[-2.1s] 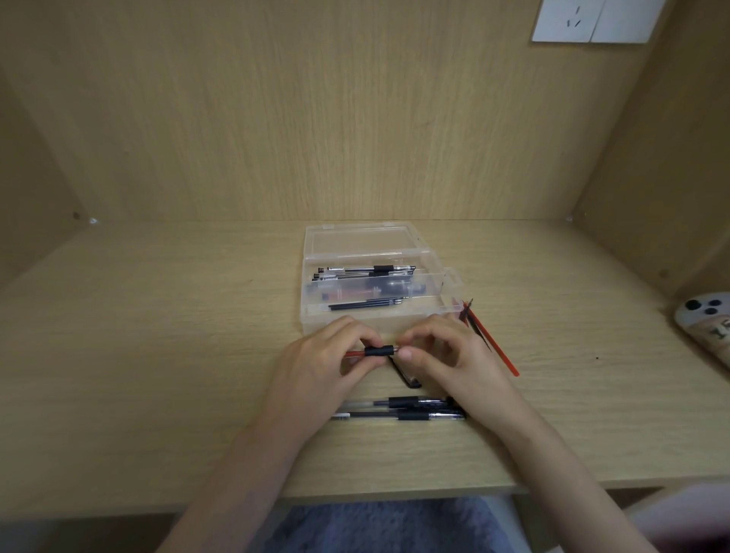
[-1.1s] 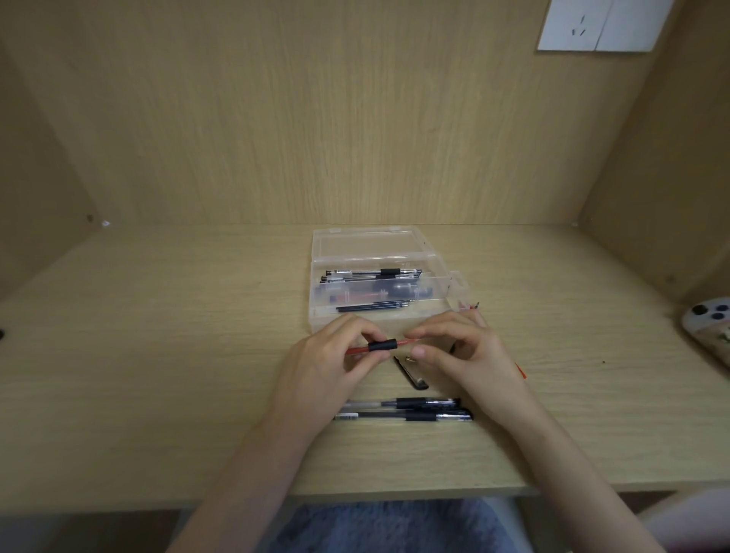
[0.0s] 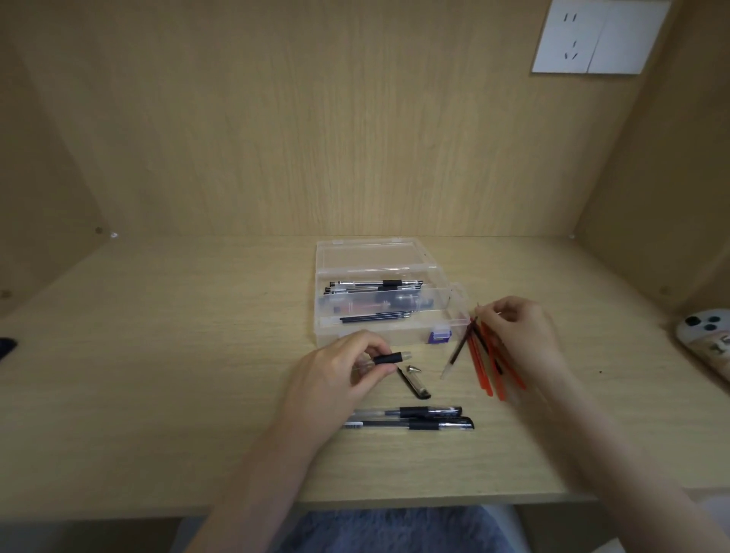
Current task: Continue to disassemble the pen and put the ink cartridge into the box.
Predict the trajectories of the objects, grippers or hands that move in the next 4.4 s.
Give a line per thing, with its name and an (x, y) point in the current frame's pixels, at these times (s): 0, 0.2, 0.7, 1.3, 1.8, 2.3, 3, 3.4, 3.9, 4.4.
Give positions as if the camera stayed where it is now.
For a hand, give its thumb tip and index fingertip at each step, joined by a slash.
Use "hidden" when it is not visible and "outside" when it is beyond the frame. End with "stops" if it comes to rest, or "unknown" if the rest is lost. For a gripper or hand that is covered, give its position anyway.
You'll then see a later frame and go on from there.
clear gel pen with black grip: (371, 361) (371, 361) (369, 361) (370, 361) (369, 358) (361, 341) (362, 343) (364, 346) (362, 352) (364, 354)
silver pen tip: (413, 369) (413, 369) (413, 369) (413, 369) (413, 369) (413, 369) (413, 369) (413, 369) (410, 369) (421, 340)
black ink cartridge: hidden hidden hidden hidden (410, 315) (445, 303) (442, 310) (404, 331) hidden hidden
left hand: (396, 369)/(389, 356) (397, 368)/(391, 356) (395, 368)/(389, 356) (397, 369)/(389, 355) (395, 364)/(388, 351) (378, 345)/(387, 317) (380, 345)/(391, 320) (381, 351)/(391, 326) (386, 354)/(390, 334) (387, 360)/(394, 340)
right hand: (478, 305)/(481, 317) (484, 301)/(478, 304) (401, 306)/(393, 315) (383, 307)/(401, 327) (418, 314)/(410, 307) (476, 277)/(461, 282) (479, 289)/(463, 294) (427, 327)/(414, 327) (409, 374)/(401, 365) (415, 346)/(412, 336)

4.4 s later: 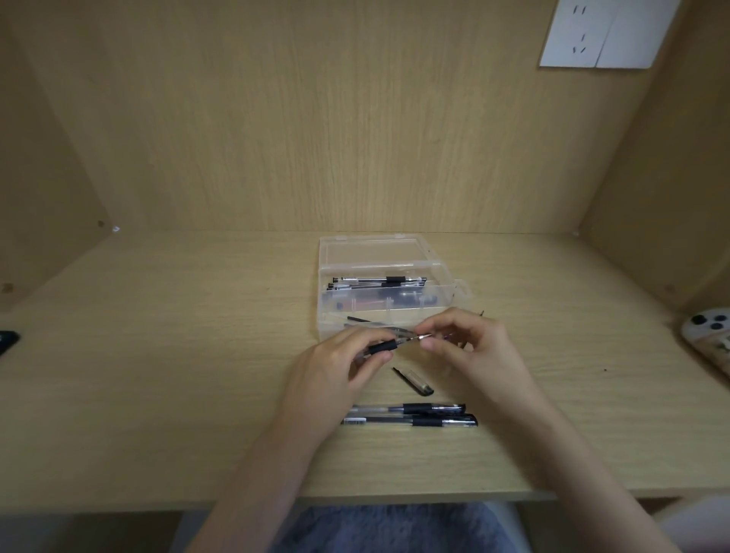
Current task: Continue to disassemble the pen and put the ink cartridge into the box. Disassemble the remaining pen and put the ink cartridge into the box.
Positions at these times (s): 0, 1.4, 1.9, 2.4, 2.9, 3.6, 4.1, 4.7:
clear gel pen with black grip: (367, 350) (385, 351) (369, 337) (371, 338) (374, 341) (376, 342) (374, 276) (375, 281)
silver pen tip: (425, 336) (421, 336) (410, 323) (412, 328) (415, 333) hidden hidden hidden
clear pen cap with black clip: (415, 382) (415, 382) (415, 382) (448, 337) (438, 328) (423, 330) (410, 266) hidden
left hand: (391, 356)/(398, 336) (392, 349)/(398, 345) (383, 345)/(378, 327) (387, 345)/(382, 329) (388, 346)/(386, 332) (387, 349)/(387, 331) (391, 350)/(398, 350) (397, 358)/(403, 360)
right hand: (419, 343)/(416, 333) (420, 332)/(419, 335) (414, 346)/(421, 347) (433, 339)/(438, 332) (434, 331)/(428, 322) (411, 334)/(405, 322) (406, 266)/(399, 260) (432, 415)/(429, 404)

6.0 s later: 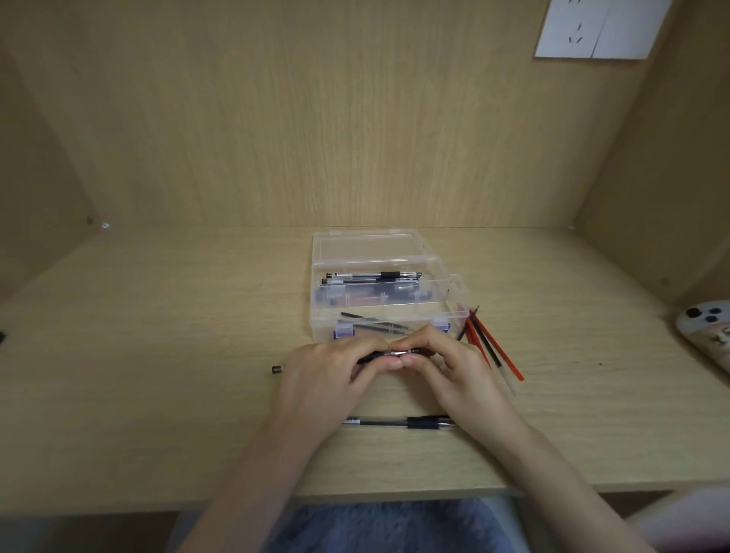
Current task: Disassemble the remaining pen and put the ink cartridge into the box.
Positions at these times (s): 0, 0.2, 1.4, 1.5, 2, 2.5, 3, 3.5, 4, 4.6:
silver pen tip: hidden hidden (406, 358) (406, 357) (407, 355) (418, 344) (410, 358) (401, 373) stops
dark ink cartridge: hidden hidden hidden hidden hidden (394, 347) (394, 343) (410, 335) (492, 342) (493, 347)
left hand: (403, 351)/(389, 354) (402, 352)/(380, 358) (396, 361)/(388, 356) (401, 367)/(391, 349) (396, 368)/(382, 354) (390, 358)/(377, 345) (386, 355)/(381, 340) (389, 357)/(385, 341) (392, 364)/(387, 355) (395, 363)/(386, 353)
right hand: (401, 355)/(391, 348) (402, 356)/(393, 351) (401, 362)/(401, 355) (402, 363)/(401, 353) (400, 364)/(400, 350) (411, 351)/(411, 344) (390, 381)/(391, 364) (440, 323)/(438, 320) (486, 299)/(489, 313) (391, 297)/(401, 317)

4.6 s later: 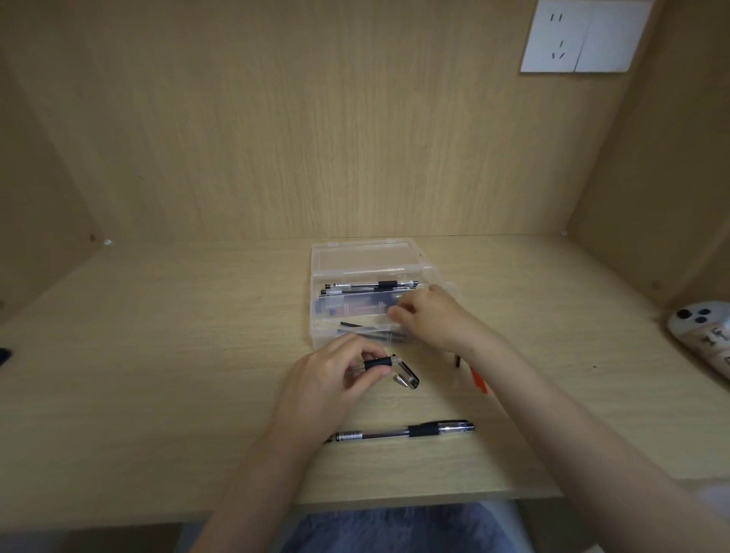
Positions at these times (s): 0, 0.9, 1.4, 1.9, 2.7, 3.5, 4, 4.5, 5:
clear gel pen with black grip: (362, 364) (359, 361) (349, 347) (352, 347) (349, 353) (352, 356) (355, 361) stops
silver pen tip: (400, 381) (400, 381) (400, 381) (400, 381) (400, 378) (414, 339) (396, 349) (402, 354) (397, 357)
black ink cartridge: (373, 330) (389, 313) (432, 297) (431, 307) (382, 341) (388, 343) hidden hidden hidden
left hand: (394, 371)/(386, 361) (387, 364)/(382, 355) (371, 345)/(378, 322) (369, 348)/(385, 323) (378, 355)/(377, 340) (381, 360)/(381, 344) (380, 355)/(389, 347) (388, 359)/(391, 354) (389, 361)/(392, 353)
right hand: (389, 306)/(399, 325) (397, 312)/(398, 306) (464, 273)/(445, 275) (467, 283)/(449, 287) (394, 385)/(397, 369) (407, 346)/(405, 338) (392, 349)/(394, 349) (394, 358)/(395, 354) (391, 359)/(394, 359)

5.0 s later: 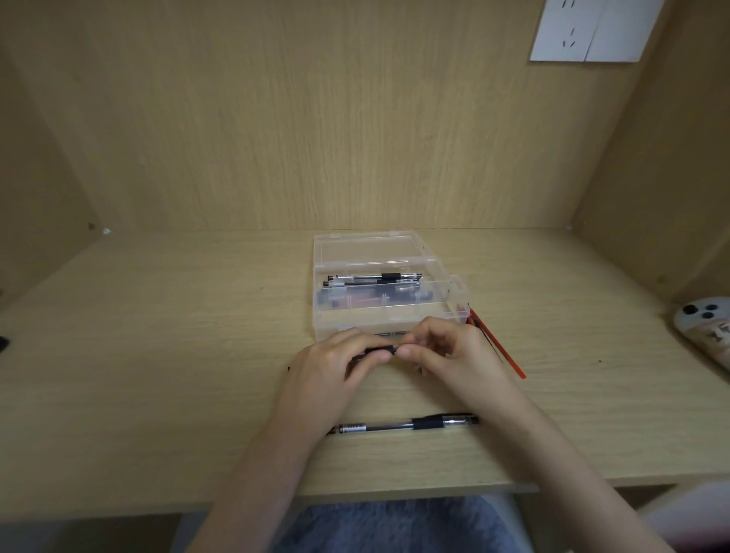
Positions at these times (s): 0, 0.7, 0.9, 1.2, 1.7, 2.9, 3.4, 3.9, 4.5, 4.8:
clear gel pen with black grip: (360, 356) (362, 348) (362, 347) (362, 347) (370, 351) (371, 272) (373, 277) hidden hidden hidden
clear gel pen with black grip: (403, 425) (403, 425) (403, 425) (403, 425) (403, 425) (403, 425) (393, 402) (372, 359) (352, 360) (352, 354)
clear pen cap with black clip: (416, 364) (416, 364) (412, 360) (439, 332) (417, 344) (404, 256) hidden hidden hidden hidden
clear pen cap with black clip: (460, 420) (460, 420) (460, 420) (460, 420) (460, 420) (460, 420) (449, 409) (423, 354) (432, 349) (420, 365)
left hand: (393, 353)/(396, 345) (387, 347)/(391, 333) (384, 349)/(391, 335) (384, 352)/(391, 340) (390, 356)/(392, 343) (407, 368)/(407, 367) (421, 408)/(410, 396) (402, 372)/(400, 342) (397, 357)/(390, 338) (391, 361)/(381, 344)
right hand: (396, 351)/(398, 352) (418, 351)/(426, 349) (410, 367)/(413, 356) (439, 339)/(435, 328) (417, 356)/(416, 336) (407, 259)/(400, 247) (432, 311)/(416, 307) (404, 364)/(414, 354) (418, 351)/(425, 349) (404, 368)/(412, 366)

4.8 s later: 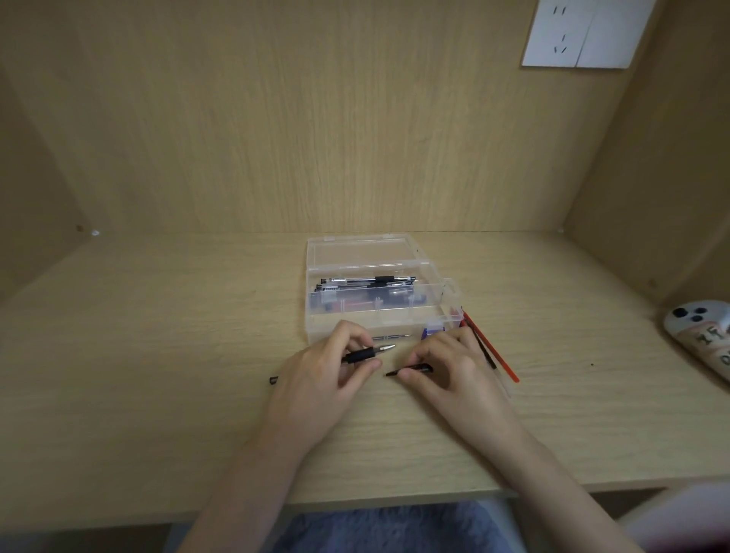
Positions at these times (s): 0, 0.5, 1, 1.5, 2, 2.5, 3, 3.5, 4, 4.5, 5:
clear gel pen with black grip: (344, 359) (358, 368) (358, 371) (358, 371) (362, 367) (363, 366) (362, 365) (357, 358) (354, 355) (365, 363) (363, 362)
silver pen tip: (386, 348) (400, 367) (403, 367) (405, 369) (417, 360) (417, 362) (418, 360) (430, 352) (407, 379) (414, 385) (414, 385)
dark ink cartridge: hidden hidden hidden hidden hidden hidden hidden (400, 350) (398, 340) (409, 351) (499, 338)
left hand: (384, 365)/(374, 348) (391, 377)/(386, 363) (389, 382)/(386, 364) (402, 380)/(395, 360) (400, 382)/(386, 353) (387, 377)/(382, 361) (391, 369)/(385, 360) (378, 353)/(376, 355) (377, 353)/(374, 348) (392, 369)/(387, 353) (386, 368)/(385, 360)
right hand: (397, 373)/(406, 371) (397, 369)/(396, 367) (399, 371)/(406, 368) (400, 373)/(402, 367) (404, 368)/(409, 358) (404, 369)/(409, 358) (406, 369)/(409, 358) (415, 359)/(421, 348) (394, 386)/(397, 373) (419, 358)/(413, 349) (492, 284)/(487, 293)

